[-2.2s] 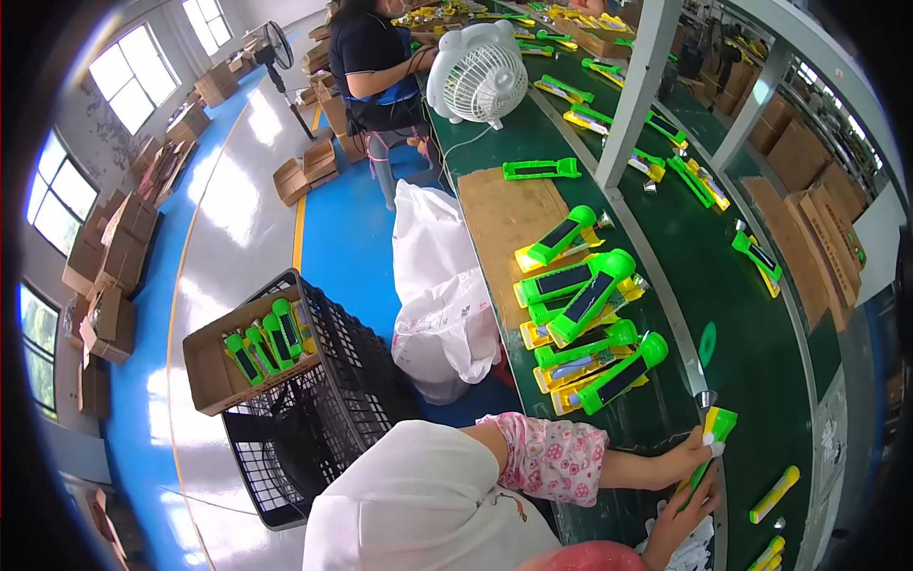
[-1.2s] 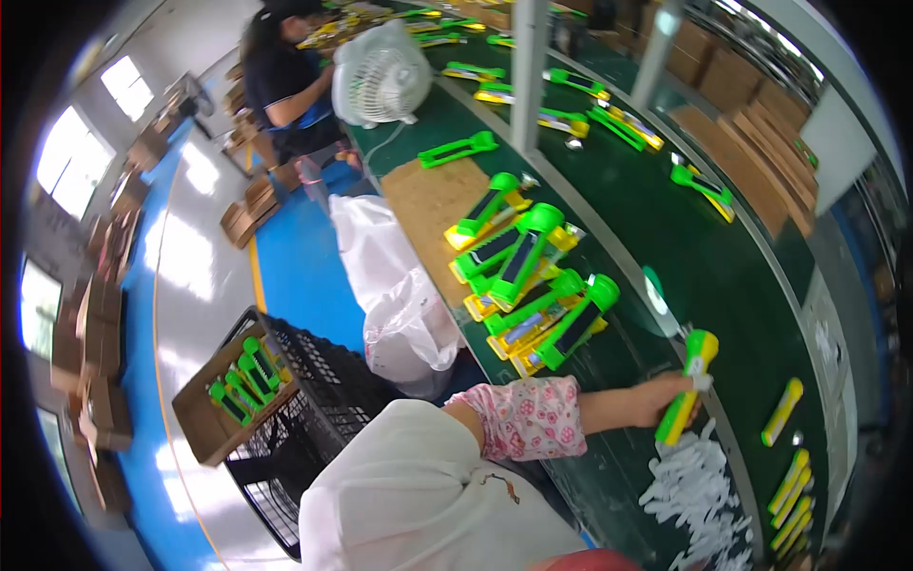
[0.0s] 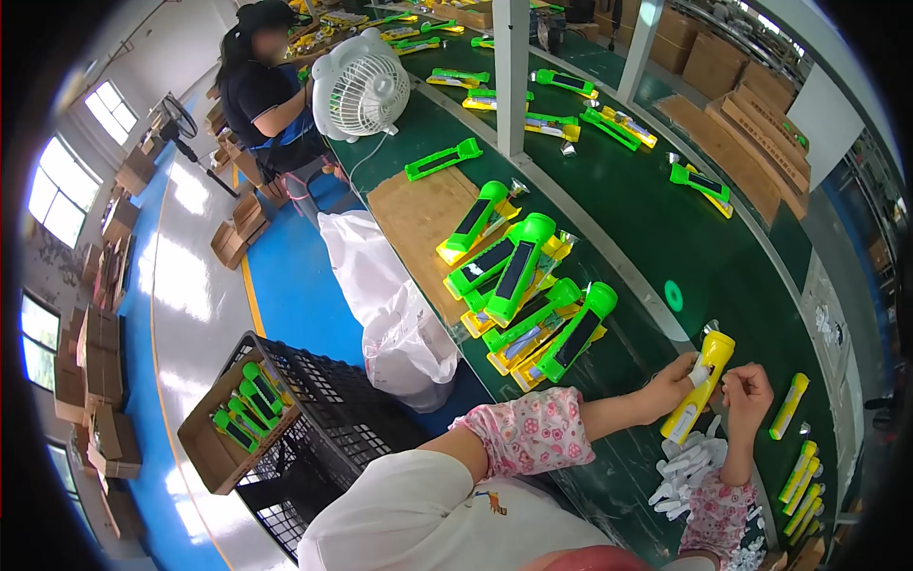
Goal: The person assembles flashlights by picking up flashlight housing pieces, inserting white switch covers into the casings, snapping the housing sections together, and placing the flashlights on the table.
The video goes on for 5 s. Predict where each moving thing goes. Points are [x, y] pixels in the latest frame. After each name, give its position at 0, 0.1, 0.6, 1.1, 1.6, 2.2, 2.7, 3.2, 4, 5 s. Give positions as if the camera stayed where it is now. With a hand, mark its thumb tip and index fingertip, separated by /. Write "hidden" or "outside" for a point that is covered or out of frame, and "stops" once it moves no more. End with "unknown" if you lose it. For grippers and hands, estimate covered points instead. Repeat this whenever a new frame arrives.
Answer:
green and yellow flashlight: [698, 385] [697, 381] [691, 378] [692, 382] [690, 360] [680, 374] [638, 385] stops
green and yellow flashlight: [521, 267] [521, 267] [521, 267] [521, 267] [521, 267] [521, 267] [525, 251] [694, 379] [710, 420] [717, 409]
left hand: [705, 370]/[712, 366] [704, 364]/[712, 359] [703, 382]/[706, 354] [701, 380]/[699, 358] [694, 363]/[690, 332] [625, 348]/[626, 307] [531, 293]/[511, 252] [684, 416]/[690, 363] [716, 403]/[714, 425] [718, 374]/[740, 385]
right hand: [730, 376]/[733, 377] [726, 367]/[726, 364] [718, 379]/[721, 372] [712, 371]/[730, 340] [678, 391]/[694, 360] [676, 402]/[679, 378] [644, 408]/[678, 369] [733, 383]/[711, 359] [716, 479]/[720, 474] [743, 410]/[748, 393]

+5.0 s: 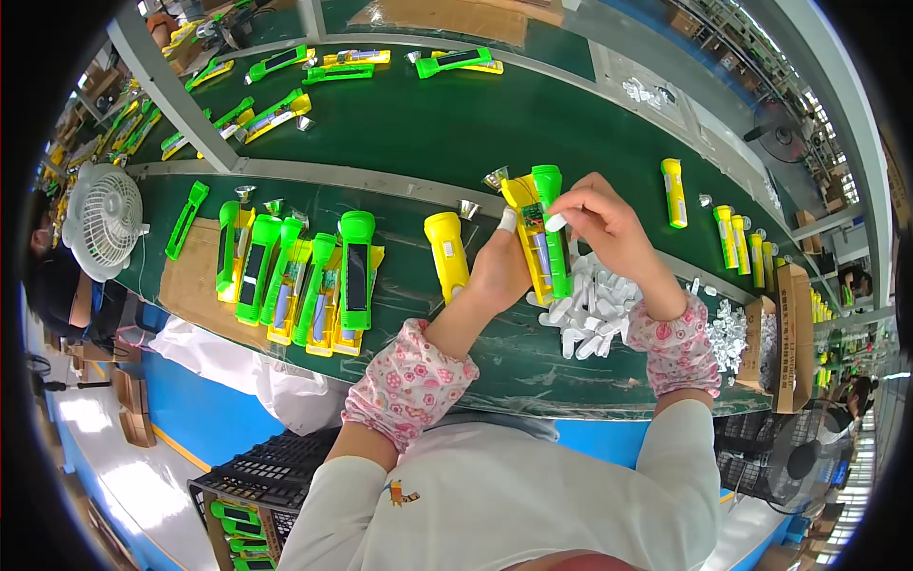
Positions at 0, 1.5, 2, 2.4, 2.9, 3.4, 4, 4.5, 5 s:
green and yellow flashlight: [542, 236] [468, 237] [431, 316] [483, 308] [477, 314] [499, 296] [492, 303] [496, 297] [572, 264]
left hand: [508, 205]/[548, 198] [490, 213]/[493, 200] [503, 209]/[498, 190] [525, 221]/[558, 238] [535, 231]/[548, 249] [535, 227]/[555, 232] [534, 231]/[549, 227] [537, 239]/[546, 230] [558, 259]/[561, 239]
right hand: [564, 218]/[554, 199] [537, 262]/[534, 226] [541, 292]/[539, 251] [588, 316]/[601, 283] [650, 320]/[657, 312] [664, 313]/[668, 306] [676, 309]/[688, 296] [677, 305]/[685, 298] [583, 258]/[586, 253]

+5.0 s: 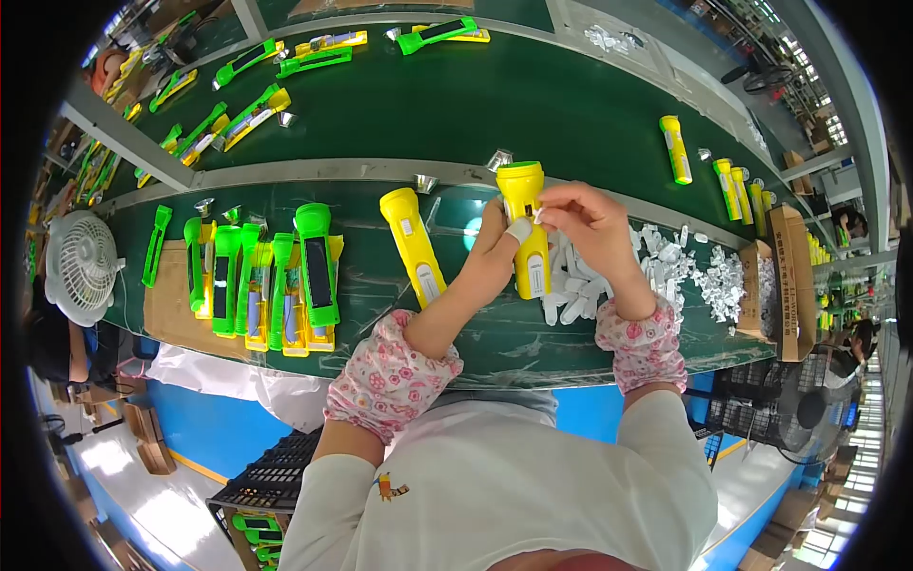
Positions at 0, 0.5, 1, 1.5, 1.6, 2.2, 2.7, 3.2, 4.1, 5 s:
green and yellow flashlight: [526, 228] [483, 230] [336, 303] [600, 139] [638, 149] stops
green and yellow flashlight: [441, 34] [441, 34] [441, 34] [441, 34] [441, 34] [440, 47] [509, 253] [521, 241] [542, 203] [533, 209]
left hand: [522, 222]/[524, 200] [516, 219]/[509, 193] [489, 186]/[467, 158] unknown
right hand: [548, 218]/[551, 212] [524, 204]/[540, 166] [513, 235]/[514, 176] [605, 118]/[623, 96] [556, 80]/[556, 38] [491, 61]/[484, 41] [542, 256]/[570, 225] [549, 269]/[572, 227] [600, 260]/[607, 250] [558, 239]/[569, 205]

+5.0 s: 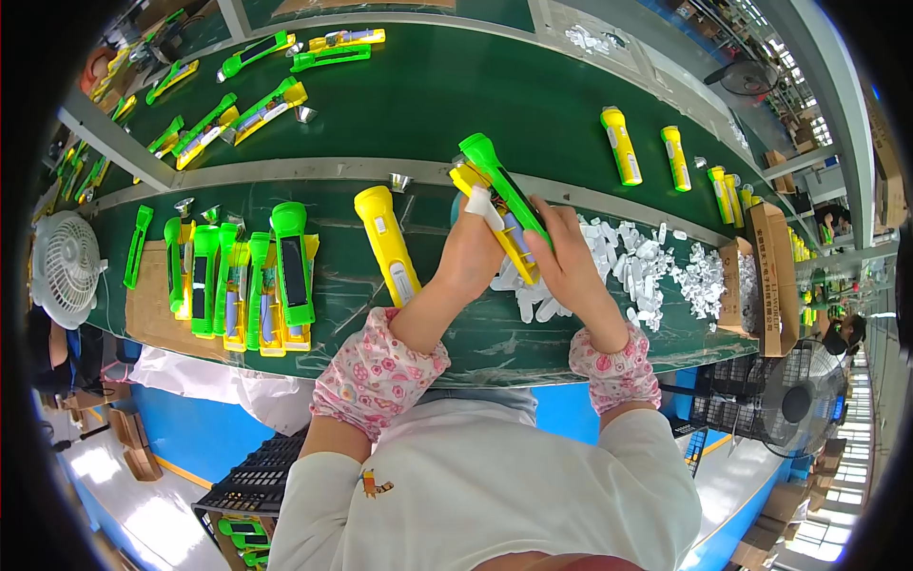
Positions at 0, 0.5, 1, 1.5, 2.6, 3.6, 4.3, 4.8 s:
green and yellow flashlight: [501, 204] [467, 203] [463, 205] [529, 219] [491, 242] [513, 231] [471, 243] [562, 117]
left hand: [482, 190]/[503, 176] [463, 189]/[475, 176] [465, 191]/[475, 179] [492, 191]/[521, 208] [510, 219]/[513, 199] [522, 224]/[517, 192] [481, 225]/[472, 200] [323, 288]/[280, 266]
right hand: [530, 235]/[541, 202] [533, 228]/[522, 206] [505, 250]/[500, 207] [557, 289]/[560, 247] [670, 233]/[675, 231] [536, 212]/[539, 202] [494, 278]/[502, 211] [557, 129]/[566, 112]

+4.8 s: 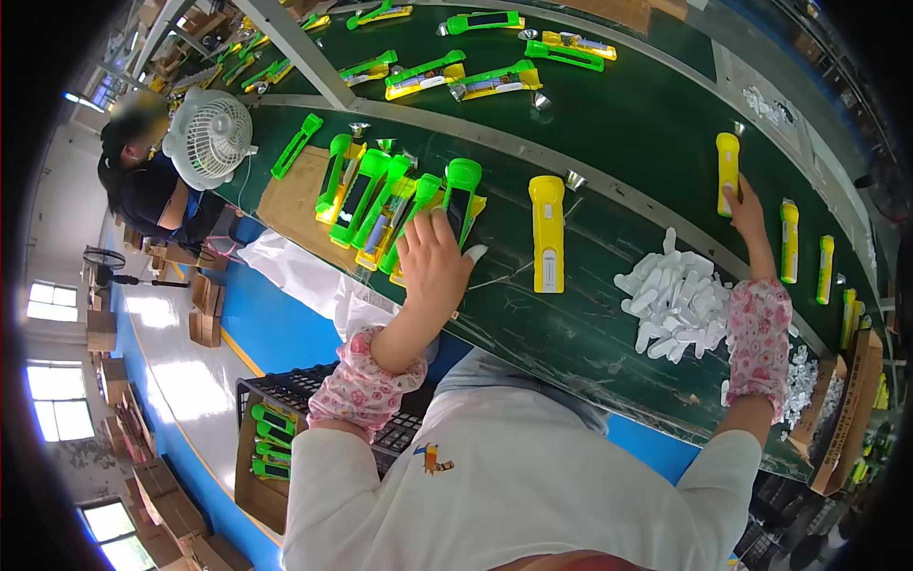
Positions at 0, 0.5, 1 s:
green and yellow flashlight: [728, 174] [745, 186] [745, 186]
green and yellow flashlight: [456, 208] [505, 222] [692, 261]
left hand: [478, 245]/[448, 209] [512, 282]/[493, 242] [676, 281]/[678, 262]
right hand: [720, 185]/[732, 171] [622, 325]/[625, 279] [682, 298]/[687, 262]

